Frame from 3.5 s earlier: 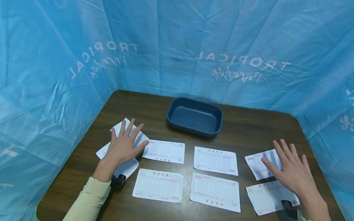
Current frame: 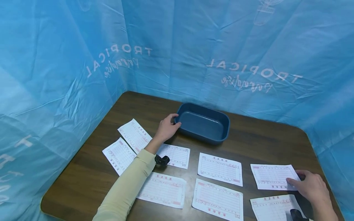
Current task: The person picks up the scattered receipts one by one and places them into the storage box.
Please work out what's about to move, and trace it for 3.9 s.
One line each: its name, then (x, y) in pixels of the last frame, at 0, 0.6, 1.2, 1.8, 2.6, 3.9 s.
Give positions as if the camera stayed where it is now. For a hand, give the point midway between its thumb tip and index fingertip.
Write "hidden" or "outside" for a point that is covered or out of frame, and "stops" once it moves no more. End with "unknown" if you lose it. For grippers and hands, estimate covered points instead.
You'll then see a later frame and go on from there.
white paper receipt: (274, 175) (276, 172) (277, 160) (264, 145) (246, 131) (223, 125)

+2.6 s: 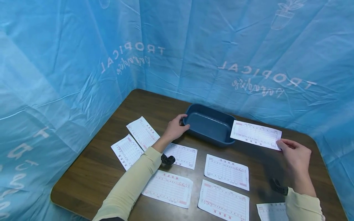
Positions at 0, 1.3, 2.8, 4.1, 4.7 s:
white paper receipt: (256, 135) (232, 127) (212, 125) (208, 126) (208, 126)
right hand: (280, 140) (256, 129) (232, 123) (241, 128) (247, 137)

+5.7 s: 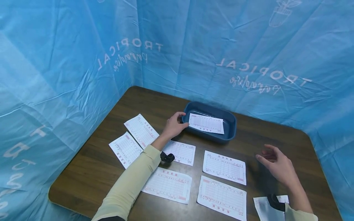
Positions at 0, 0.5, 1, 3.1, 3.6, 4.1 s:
white paper receipt: (272, 210) (272, 210) (272, 210) (276, 207) (277, 208) (278, 199)
right hand: (263, 151) (266, 160) (277, 169) (288, 200) (287, 198) (294, 193)

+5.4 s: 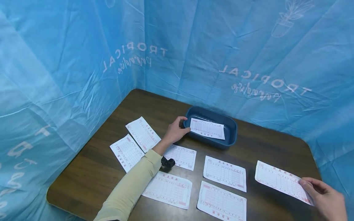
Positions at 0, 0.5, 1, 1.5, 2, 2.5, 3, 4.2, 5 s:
white paper receipt: (284, 183) (277, 168) (267, 159) (257, 150) (249, 143) (245, 138) (239, 135) (218, 130) (207, 129)
right hand: (304, 180) (296, 167) (285, 156) (275, 146) (268, 139) (263, 134) (256, 131) (233, 125) (222, 123)

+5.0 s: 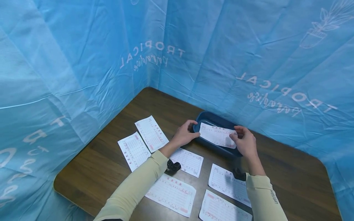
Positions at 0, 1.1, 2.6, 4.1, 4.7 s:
white paper receipt: (218, 136) (226, 134) stops
right hand: (234, 131) (235, 134) (251, 167) (250, 186) (249, 183)

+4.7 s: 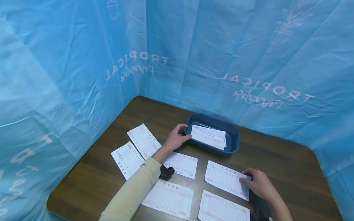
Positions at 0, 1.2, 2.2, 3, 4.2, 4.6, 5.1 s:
white paper receipt: (227, 180) (226, 160) (222, 143) (219, 134) (213, 135) (213, 135) (211, 138)
right hand: (241, 178) (243, 160) (239, 142) (235, 134) (226, 133) (224, 129) (226, 130)

